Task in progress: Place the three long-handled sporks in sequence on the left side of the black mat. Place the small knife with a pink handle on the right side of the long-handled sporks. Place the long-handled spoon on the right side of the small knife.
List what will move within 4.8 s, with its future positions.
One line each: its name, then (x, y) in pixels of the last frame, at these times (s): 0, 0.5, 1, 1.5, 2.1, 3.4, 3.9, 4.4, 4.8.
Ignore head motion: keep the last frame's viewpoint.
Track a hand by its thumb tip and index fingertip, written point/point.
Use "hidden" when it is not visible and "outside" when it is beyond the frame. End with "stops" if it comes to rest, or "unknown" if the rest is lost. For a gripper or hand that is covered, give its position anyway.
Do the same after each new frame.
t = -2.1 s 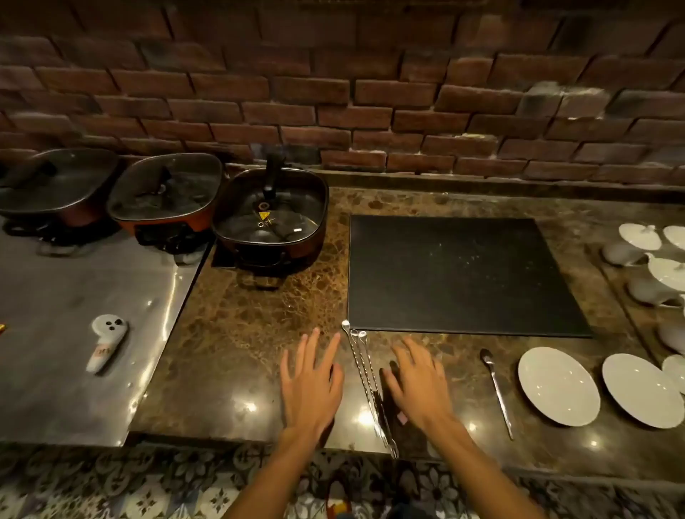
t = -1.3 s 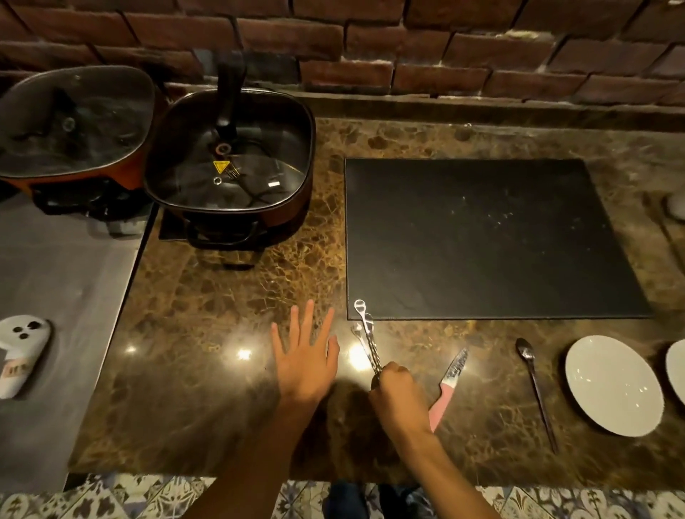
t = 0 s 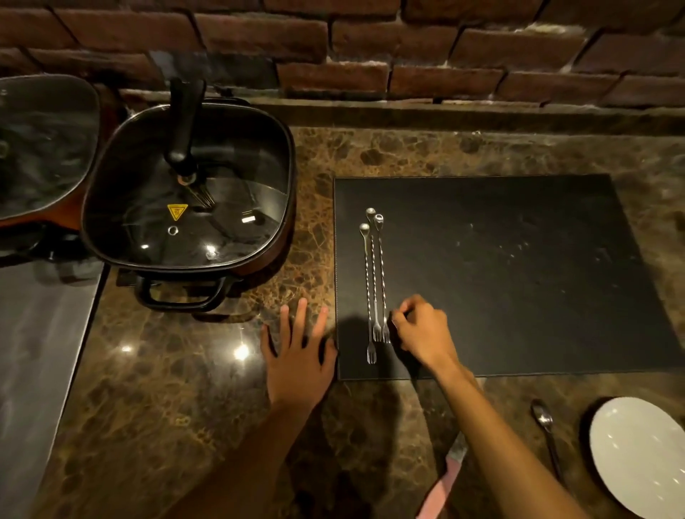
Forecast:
small pink-handled knife: (448, 475) (448, 468) (451, 458) (445, 340) (440, 281) stops
long-handled metal spoon: (555, 458) (555, 458) (555, 458) (555, 458) hidden (554, 456) (544, 422) (517, 301) (507, 283)
left hand: (326, 339)/(318, 307) (324, 339)/(319, 308) (325, 341)/(321, 309) (323, 341)/(318, 309) (323, 343)/(318, 310) (436, 442)/(417, 401) (477, 427)/(450, 387) (472, 427)/(447, 391) (472, 429)/(447, 393)
right hand: (399, 317)/(402, 323) (434, 481)/(464, 465) (447, 480)/(456, 468) (441, 352)/(453, 337) (439, 283)/(453, 274) (558, 462)/(555, 458) (544, 424)/(547, 427) (520, 298)/(525, 300) (507, 279)/(515, 285)

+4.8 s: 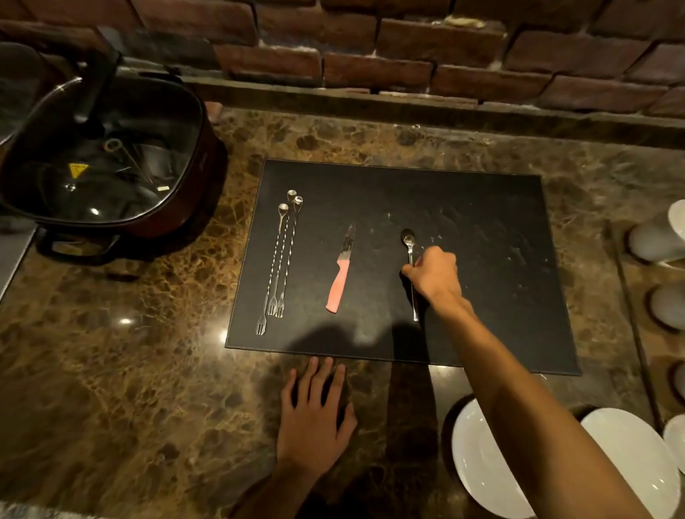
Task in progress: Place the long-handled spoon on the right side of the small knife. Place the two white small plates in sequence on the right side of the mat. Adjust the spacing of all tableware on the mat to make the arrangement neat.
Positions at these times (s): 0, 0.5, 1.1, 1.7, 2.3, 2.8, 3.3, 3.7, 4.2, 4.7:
small white plate: (493, 462) (493, 462) (488, 371) (492, 230) stops
small white plate: (634, 462) (634, 462) (634, 462) (634, 462) (634, 462) (623, 468) (521, 357) (494, 318) (498, 321) (501, 321)
left hand: (348, 409)/(336, 373) (348, 405)/(334, 370) (348, 409)/(336, 371) (348, 410)/(335, 374) (352, 402)/(333, 373) (354, 401)/(333, 372) (352, 401)/(334, 375) (345, 408)/(333, 372) (344, 411)/(337, 380) (202, 337)/(210, 319)
right hand: (408, 268)/(416, 275) (488, 400)/(489, 390) (517, 347)/(519, 358) (517, 255)/(528, 251) (546, 368)/(551, 360) (596, 418)/(588, 416) (554, 339)/(553, 346) (530, 311)/(530, 315) (493, 337)/(508, 316) (319, 331)/(324, 324)

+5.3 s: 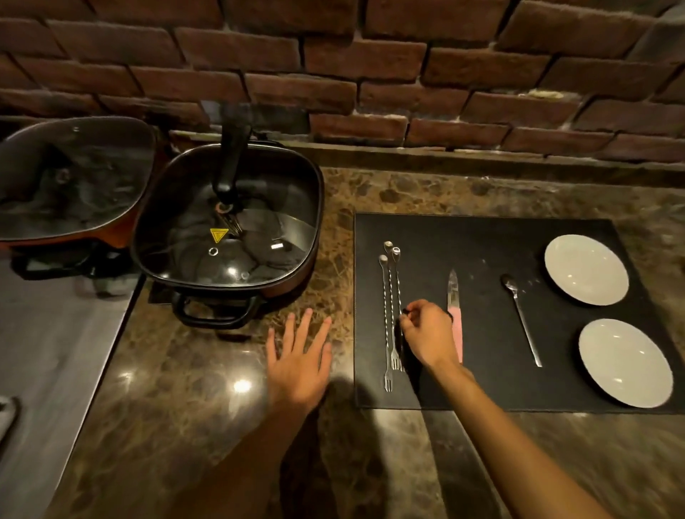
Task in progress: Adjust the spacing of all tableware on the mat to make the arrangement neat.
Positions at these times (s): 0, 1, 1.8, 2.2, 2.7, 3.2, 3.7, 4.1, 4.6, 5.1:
long twisted metal spork: (385, 322) (385, 322) (385, 322) (377, 323) (370, 324) stops
long twisted metal spork: (392, 305) (392, 305) (392, 305) (392, 305) (392, 305) (391, 303) (398, 314) (398, 319) stops
long twisted metal spork: (399, 308) (417, 312) (427, 313) stops
right hand: (403, 320)/(405, 315) (421, 312)/(422, 311) (388, 313)/(386, 308) (385, 318)/(380, 308) (370, 306)/(373, 308) (393, 310)/(393, 304) (399, 322)/(400, 315) (399, 327)/(401, 322) (375, 337)/(374, 330) (376, 337)/(373, 328)

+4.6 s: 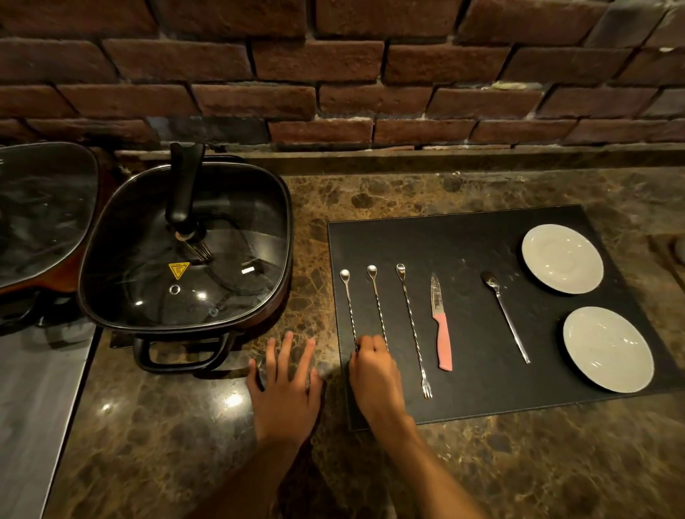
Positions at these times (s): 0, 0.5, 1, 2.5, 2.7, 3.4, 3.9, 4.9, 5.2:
small pink-handled knife: (441, 320) (441, 320) (441, 320) (460, 320) (467, 317) (460, 319) stops
right hand: (362, 356)/(360, 347) (363, 355)/(359, 345) (418, 335)/(422, 334) (461, 334)/(472, 337) (467, 332)/(477, 333) (459, 331)/(466, 335) (460, 333)/(467, 334) (514, 319)/(518, 322) (511, 322)/(513, 324)

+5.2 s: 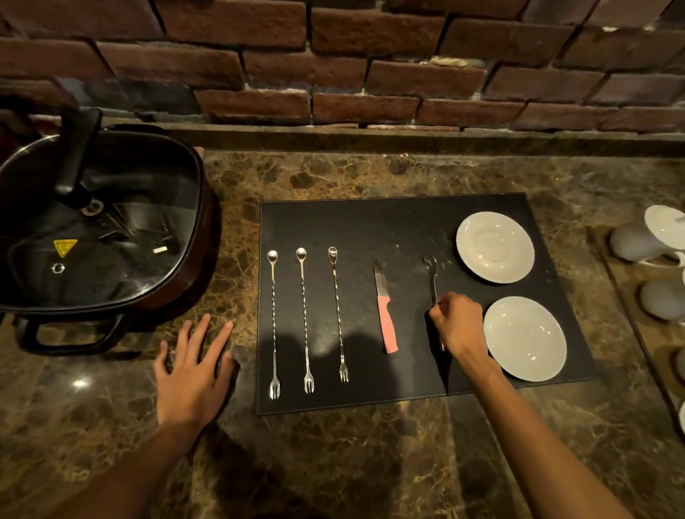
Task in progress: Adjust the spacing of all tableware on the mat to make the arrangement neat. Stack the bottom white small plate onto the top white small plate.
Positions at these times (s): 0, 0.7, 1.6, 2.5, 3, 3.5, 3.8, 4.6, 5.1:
small white plate: (524, 338) (524, 338) (524, 338) (524, 338) (523, 338) (517, 336) (514, 284) (493, 247) (493, 247)
left hand: (225, 357)/(223, 329) (224, 357)/(223, 329) (232, 399)/(227, 362) (484, 393)/(474, 377) (503, 338)/(478, 318) (485, 333)/(481, 315) (478, 278)/(475, 259) (460, 241)/(462, 225) (463, 240)/(454, 238)
right hand: (434, 310)/(436, 312) (434, 304)/(439, 303) (425, 386)/(426, 379) (592, 395)/(591, 388) (567, 327)/(563, 324) (556, 326)/(551, 327) (554, 273)/(546, 272) (528, 238)/(529, 239) (528, 239)/(531, 236)

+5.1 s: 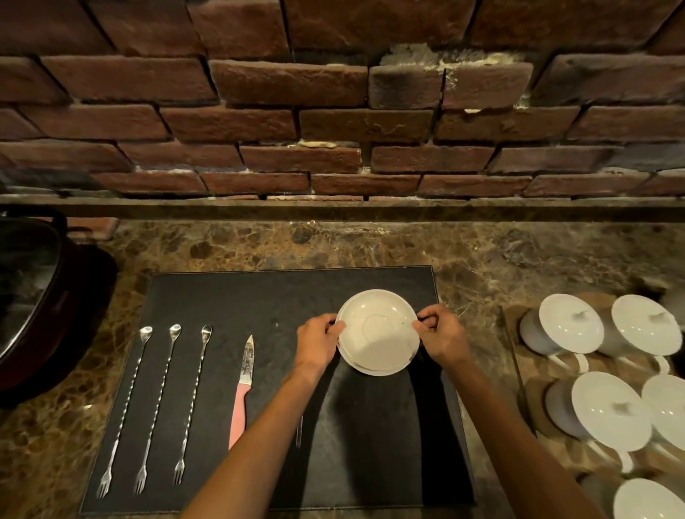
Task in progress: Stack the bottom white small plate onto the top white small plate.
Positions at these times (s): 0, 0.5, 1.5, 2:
small white plate: (378, 338) (378, 337) (384, 398) (381, 396)
small white plate: (378, 330) (378, 331) (383, 389) (380, 388)
left hand: (340, 323)/(340, 317) (342, 324)/(340, 319) (340, 380)/(340, 372) (339, 382)/(338, 375)
right hand: (415, 323)/(420, 320) (415, 328)/(411, 331) (423, 387)/(418, 394) (422, 389)/(420, 391)

